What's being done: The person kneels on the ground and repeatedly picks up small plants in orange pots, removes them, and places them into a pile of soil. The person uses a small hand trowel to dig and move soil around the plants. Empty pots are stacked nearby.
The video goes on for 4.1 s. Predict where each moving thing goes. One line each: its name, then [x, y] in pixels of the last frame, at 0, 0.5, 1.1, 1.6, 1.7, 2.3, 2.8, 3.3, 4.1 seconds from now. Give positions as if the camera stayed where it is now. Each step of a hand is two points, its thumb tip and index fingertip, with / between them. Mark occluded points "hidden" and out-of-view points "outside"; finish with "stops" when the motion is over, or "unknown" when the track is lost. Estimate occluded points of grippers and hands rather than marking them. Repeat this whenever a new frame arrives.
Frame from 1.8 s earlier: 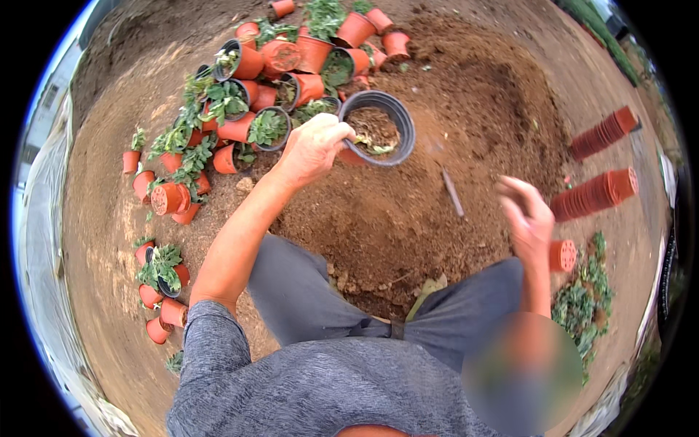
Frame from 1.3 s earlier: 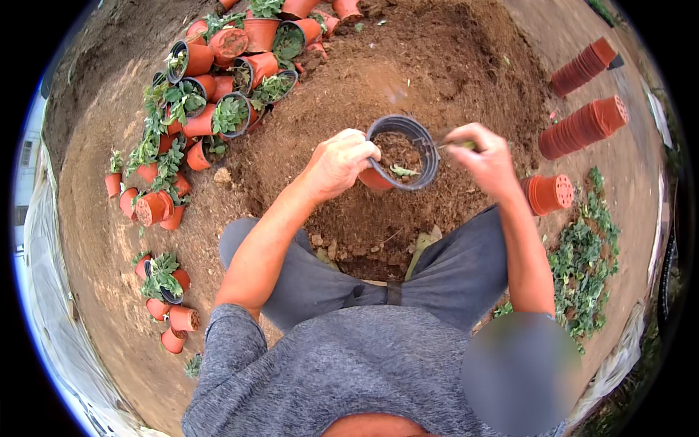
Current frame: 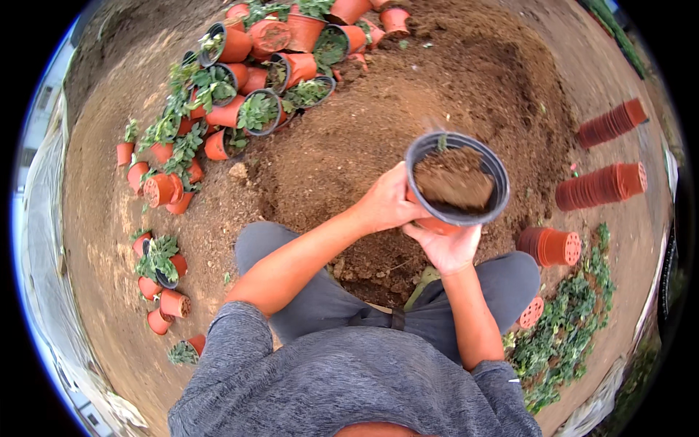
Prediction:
orange plastic pot with dark inner rim: [455, 184] [518, 144] [539, 83] [448, 133] [435, 133] [410, 135] [433, 148] [462, 185] [517, 300]
left hand: [436, 213]/[436, 163] [413, 208]/[415, 178] [391, 221]/[398, 196] [421, 142]/[431, 133] [407, 126]/[422, 118] [385, 115]/[395, 108] [407, 151]/[414, 134] [354, 125]/[388, 131] [368, 180]/[368, 165]
right hand: [488, 199]/[440, 177] [565, 162]/[565, 149] [552, 95]/[587, 88] [459, 143]/[493, 106] [442, 156]/[483, 103] [462, 146]/[468, 128] [450, 162]/[463, 121] [441, 199]/[477, 136] [513, 295]/[542, 285]

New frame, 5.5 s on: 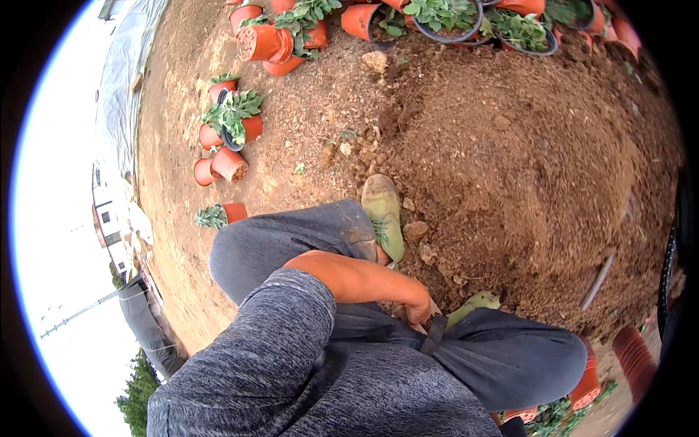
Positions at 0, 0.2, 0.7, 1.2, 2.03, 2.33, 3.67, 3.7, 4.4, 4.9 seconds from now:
small wooden stool: hidden [420, 295] [372, 277] [379, 266] [374, 249] stops
orange plastic pot with dark inner rim: [233, 214] [233, 214] [233, 214] [233, 214] [233, 214] [233, 214] [238, 85] [238, 62] [546, 192] [549, 204]
gray-green leafy plant with root ball: [211, 217] [211, 217] [211, 217] [211, 217] [211, 217] [211, 217] [166, 90] [160, 74] hidden hidden
left hand: [412, 330]/[412, 325] [407, 331]/[411, 332] [345, 273]/[344, 272] [455, 241]/[472, 235] [347, 106]/[358, 109] [338, 133]/[350, 132] [237, 116]/[233, 111] [242, 92]/[237, 85] [514, 237]/[574, 120] [555, 226]/[579, 143]
right hand: [512, 336]/[509, 332] [511, 336]/[508, 332] [483, 348]/[480, 342] [448, 348]/[449, 339] [467, 314]/[462, 299] [502, 320]/[492, 305] [566, 269]/[567, 250] [566, 255]/[566, 235] [561, 256]/[594, 167] [564, 225]/[593, 183]

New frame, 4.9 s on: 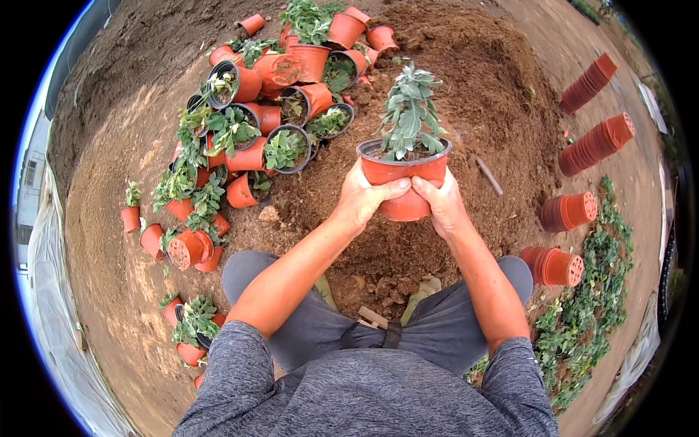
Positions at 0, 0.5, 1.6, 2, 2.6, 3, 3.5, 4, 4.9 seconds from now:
orange plastic pot with dark inner rim: [404, 181] [416, 180] [410, 180] [395, 179] [472, 172] [583, 250] [551, 267] [529, 294] [535, 297]
gray-green leafy plant with root ball: [411, 113] [435, 116] [382, 155] [422, 175] [334, 128] [355, 140] [387, 157] [382, 159] [372, 163]
left hand: [411, 183]/[393, 147] [417, 205]/[408, 169] [375, 171]/[368, 151] [344, 148]/[345, 145] [295, 116]/[294, 106] [305, 131]/[299, 115] [319, 140]/[315, 123] [317, 144]/[313, 127] [314, 147]/[310, 130]
right hand: [416, 179]/[418, 151] [427, 195]/[423, 167] [433, 173]/[436, 156] [413, 184]/[429, 153] [469, 176]/[502, 153] [591, 248]/[609, 237] [555, 266]/[573, 250] [528, 294]/[546, 277] [480, 269]/[483, 267]

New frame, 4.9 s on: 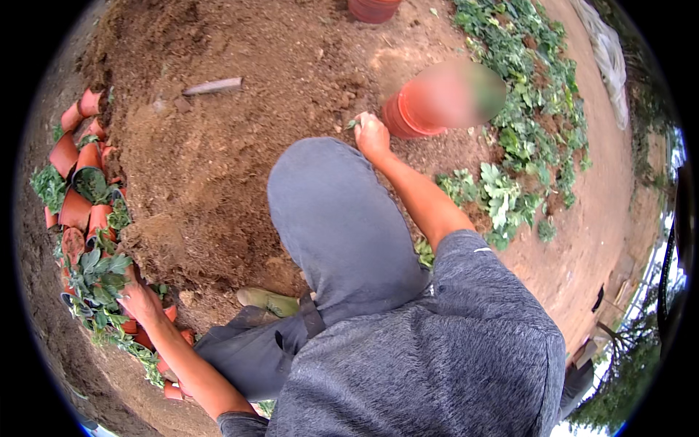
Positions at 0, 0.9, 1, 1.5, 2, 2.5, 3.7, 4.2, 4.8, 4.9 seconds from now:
gray-green leafy plant with root ball: [118, 268] [120, 257] [119, 255] [121, 251] [124, 253] [128, 255] [119, 235] [93, 235] [102, 223] [93, 232]
bunch of loose green leaves: [424, 252] [424, 252] [424, 252] [424, 252] [443, 274] [531, 178] hidden hidden hidden hidden
left hand: [124, 263]/[114, 254] [126, 255]/[118, 246] [125, 256]/[116, 247] [130, 251]/[122, 242] [132, 256]/[128, 246] [135, 260]/[129, 248] [142, 248]/[129, 234] [94, 263]/[104, 220] [112, 243]/[109, 227] [106, 252]/[107, 233]
right hand: [357, 125]/[359, 120] [417, 217]/[419, 195] [420, 222]/[420, 203] [449, 237]/[444, 232] [429, 262]/[453, 256] [553, 153]/[562, 159] [470, 120]/[476, 98] [119, 219]/[121, 186] [121, 207]/[126, 173] [124, 236]/[119, 197]

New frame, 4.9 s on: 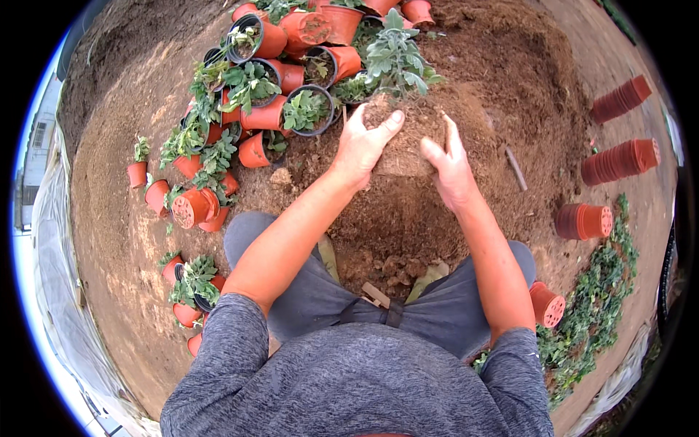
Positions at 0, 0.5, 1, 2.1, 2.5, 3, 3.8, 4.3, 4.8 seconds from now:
gray-green leafy plant with root ball: [400, 85] [430, 97] [472, 140] [533, 142] [565, 146] [594, 149] [572, 176] hidden hidden
orange plastic pot with dark inner rim: hidden hidden hidden hidden hidden [193, 344] [224, 324] [233, 323] [118, 273]
yellowish wilted plant with white flowers: hidden hidden hidden hidden hidden [177, 339] [201, 322] [205, 325] [104, 254]
left hand: [401, 112]/[394, 100] [424, 142]/[420, 110] [427, 155]/[420, 148] [408, 155]/[410, 135] [391, 162]/[389, 147] [295, 145]/[283, 124] [224, 323]/[211, 321] [234, 320]/[231, 322] [228, 205]/[231, 196]
right hand: [425, 137]/[432, 113] [444, 139]/[443, 126] [438, 142]/[438, 135] [509, 126]/[503, 121] [540, 132]/[544, 126] [577, 129]/[570, 119] [558, 183]/[553, 181] [620, 241]/[618, 238] [368, 180]/[362, 149]

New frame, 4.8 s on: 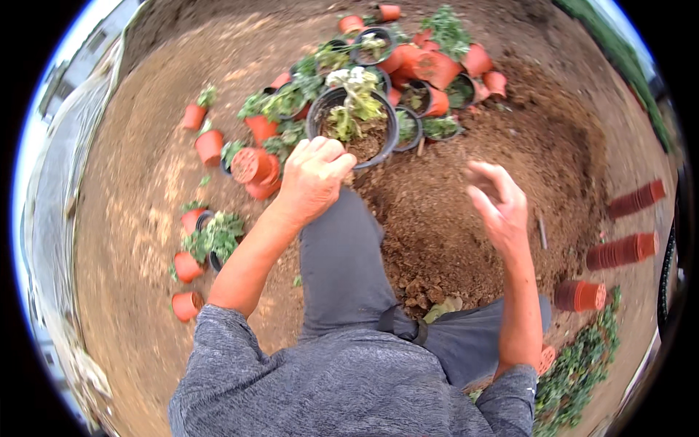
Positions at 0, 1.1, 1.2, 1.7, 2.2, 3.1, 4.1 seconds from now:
orange plastic pot with dark inner rim: [352, 129] [495, 206] [495, 201] [548, 225] [534, 209] [589, 158] [555, 349]
yellowish wilted plant with white flowers: [354, 104] [566, 231] [614, 270] hidden hidden hidden hidden
left hand: [337, 168]/[348, 161] [464, 220]/[465, 216] [464, 215]/[467, 210] [531, 224]/[518, 158] [506, 218]/[502, 193] [459, 258]/[476, 238] [453, 250]/[474, 234]
right hand: [470, 189]/[473, 167] [561, 239]/[557, 233] [619, 283]/[614, 269] [550, 231]/[529, 205] [518, 228]/[513, 213] [594, 167]/[613, 163] [561, 342]/[576, 340]

